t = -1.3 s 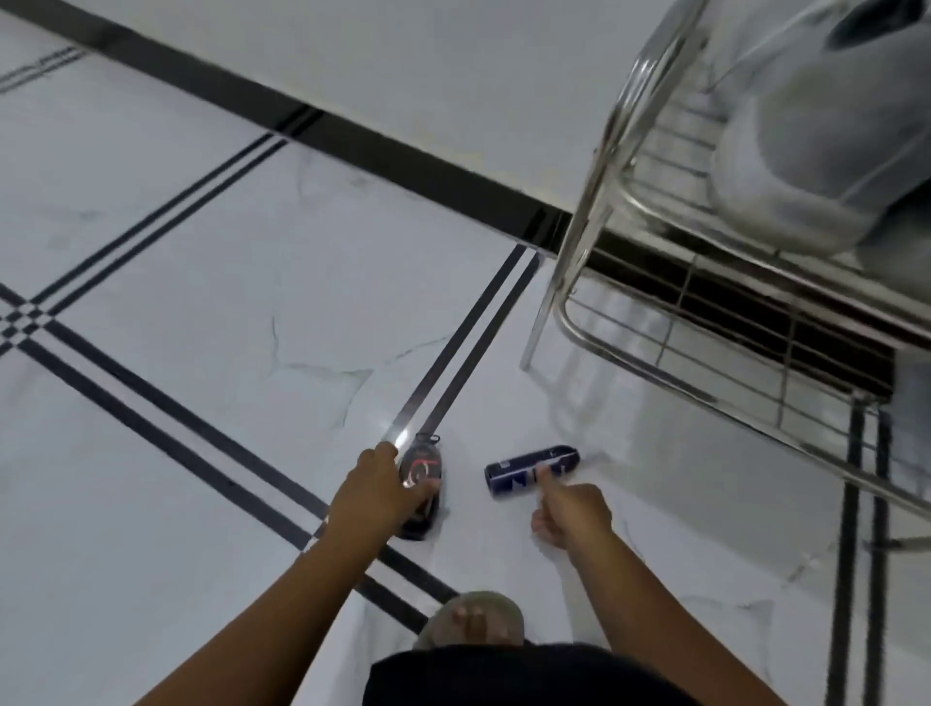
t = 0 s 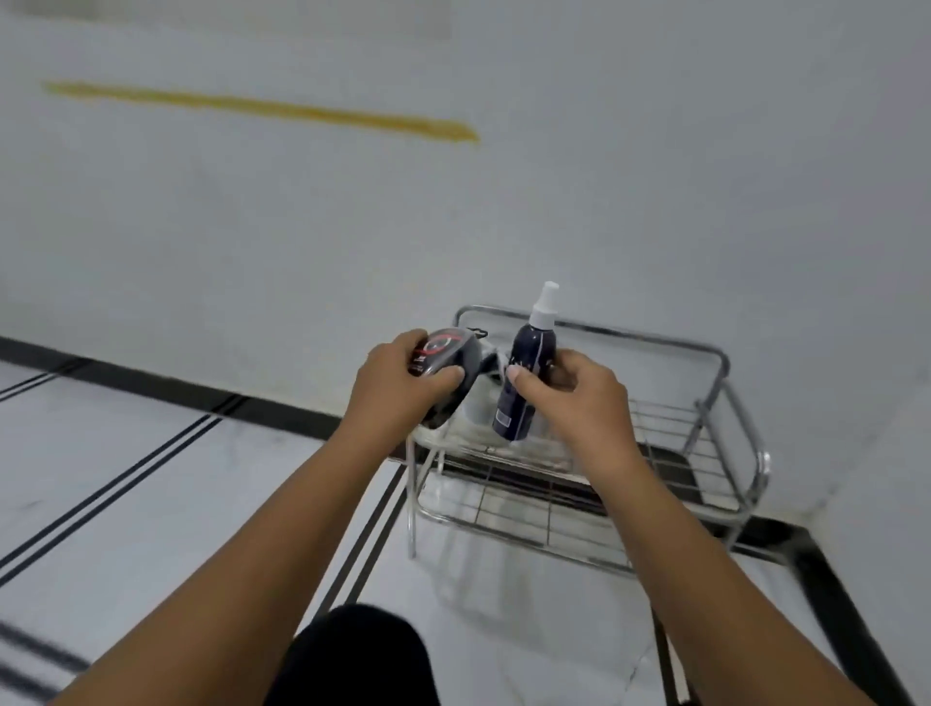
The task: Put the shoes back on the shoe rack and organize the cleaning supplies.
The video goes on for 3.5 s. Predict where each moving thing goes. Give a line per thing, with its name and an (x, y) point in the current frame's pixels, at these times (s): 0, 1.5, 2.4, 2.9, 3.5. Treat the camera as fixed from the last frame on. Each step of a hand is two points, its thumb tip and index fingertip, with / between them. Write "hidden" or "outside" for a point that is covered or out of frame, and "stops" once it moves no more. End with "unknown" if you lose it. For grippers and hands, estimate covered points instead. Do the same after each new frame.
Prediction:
gray and black shoe shine sponge case: (448, 371) outside (385, 4) outside (387, 12)
dark blue spray bottle with white nozzle: (528, 371) outside outside (425, 19) (432, 27)
left hand: (458, 367)/(441, 336) outside (395, 3)/(375, 4) (366, 25)/outside (380, 26)/(384, 4)
right hand: (511, 370)/(520, 360) outside outside (413, 26)/(427, 18) (421, 35)/(433, 31)

